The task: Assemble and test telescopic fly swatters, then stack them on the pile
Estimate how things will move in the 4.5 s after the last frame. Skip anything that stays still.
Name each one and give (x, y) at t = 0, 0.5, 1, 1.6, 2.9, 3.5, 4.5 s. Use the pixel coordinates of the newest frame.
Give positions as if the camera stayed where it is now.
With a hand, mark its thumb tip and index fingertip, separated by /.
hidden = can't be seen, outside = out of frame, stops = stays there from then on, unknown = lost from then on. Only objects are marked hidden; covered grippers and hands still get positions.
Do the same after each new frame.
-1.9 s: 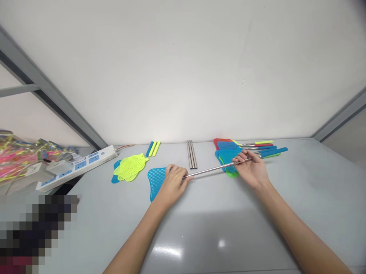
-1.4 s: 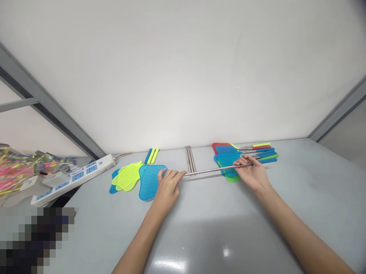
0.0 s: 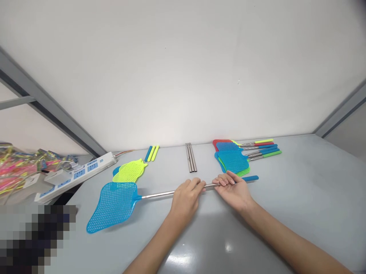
blue telescopic fly swatter: (186, 190) (188, 189) (189, 187) (199, 175) (210, 183) (212, 181) (215, 183)
left hand: (202, 190)/(207, 185) (200, 186)/(204, 184) (197, 186)/(201, 185) (189, 180)/(192, 177) (197, 185)/(203, 179) (197, 187)/(203, 181) (165, 172)/(176, 169)
right hand: (227, 171)/(234, 182) (235, 162)/(242, 176) (240, 162)/(247, 175) (249, 156)/(252, 166) (213, 178)/(207, 181) (216, 177)/(210, 177) (218, 175)/(207, 178)

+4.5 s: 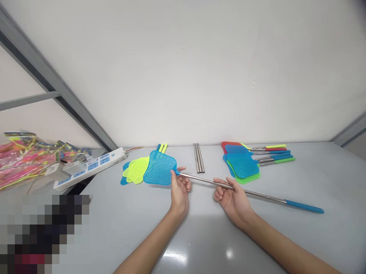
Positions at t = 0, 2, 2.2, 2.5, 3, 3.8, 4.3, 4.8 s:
right hand: (228, 178)/(216, 180) (227, 182)/(234, 202) (226, 181)/(234, 202) (227, 181)/(234, 201) (227, 181)/(234, 204) (225, 179)/(231, 200) (220, 183)/(227, 206) (233, 173)/(243, 190)

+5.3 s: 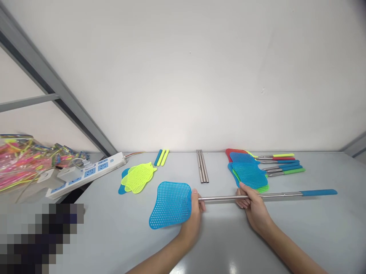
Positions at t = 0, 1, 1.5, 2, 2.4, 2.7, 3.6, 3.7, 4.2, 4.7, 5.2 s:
blue telescopic fly swatter: (234, 198) (229, 206) (230, 209) (229, 210) (231, 211) (232, 205) (234, 212) (235, 213) (235, 216) (237, 222) (253, 214)
right hand: (240, 184)/(250, 203) (233, 196)/(249, 218) (230, 198)/(244, 223) (228, 200)/(242, 227) (225, 200)/(235, 229) (229, 194)/(240, 220) (223, 201)/(233, 231) (223, 201)/(235, 233) (223, 204)/(238, 239) (223, 206)/(230, 240) (232, 196)/(235, 220)

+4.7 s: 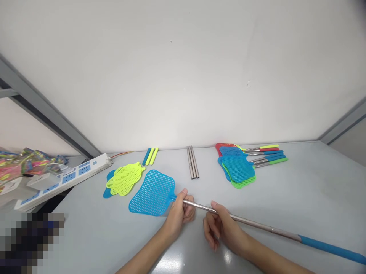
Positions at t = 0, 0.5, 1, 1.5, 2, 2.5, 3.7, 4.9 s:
blue telescopic fly swatter: (226, 215) (241, 206) (240, 194) (250, 200) (248, 200) (249, 200) (253, 202) (223, 181)
left hand: (187, 189)/(186, 213) (169, 178)/(180, 178) (166, 180)/(169, 170) (191, 196)/(193, 193) (195, 200)/(196, 196) (199, 201)/(199, 198) (206, 206)/(209, 203) (179, 181)/(181, 180)
right hand: (212, 201)/(219, 233) (221, 190)/(224, 214) (228, 185)/(225, 185) (239, 191)/(240, 198) (238, 193)/(240, 201) (236, 193)/(239, 202) (227, 199)/(229, 207) (245, 170)/(243, 175)

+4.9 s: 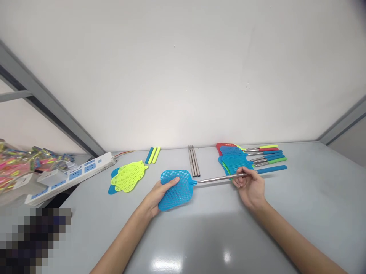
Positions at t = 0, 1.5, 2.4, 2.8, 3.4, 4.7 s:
blue telescopic fly swatter: (223, 178) (218, 191) (217, 201) (216, 202) (214, 204) (213, 202)
left hand: (180, 178)/(182, 178) (201, 203)/(196, 211) (204, 207)/(201, 223) (203, 207)/(200, 224) (204, 207)/(200, 224) (206, 206)/(206, 216)
right hand: (244, 168)/(242, 173) (244, 165)/(245, 173) (243, 169)/(249, 182) (242, 171)/(249, 185) (237, 174)/(243, 189) (233, 171)/(240, 182)

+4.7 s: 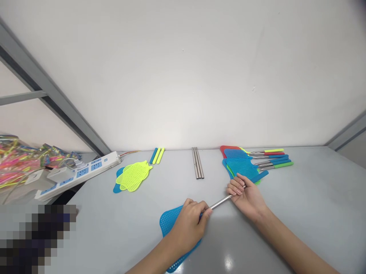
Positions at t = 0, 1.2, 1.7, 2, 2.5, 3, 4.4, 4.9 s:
blue telescopic fly swatter: (217, 205) (218, 208) (217, 209) (215, 212) (216, 218) (218, 221) (215, 207) (216, 206)
left hand: (210, 209)/(210, 219) (209, 213)/(207, 225) (206, 214)/(204, 225) (206, 217)/(207, 227) (210, 222)/(210, 232) (213, 224)/(214, 232) (212, 213)/(208, 220) (211, 213)/(208, 222)
right hand: (238, 174)/(245, 186) (244, 175)/(251, 185) (244, 180)/(251, 191) (244, 183)/(251, 195) (244, 188)/(249, 202) (240, 193)/(246, 209) (236, 181)/(241, 189) (240, 176)/(244, 185)

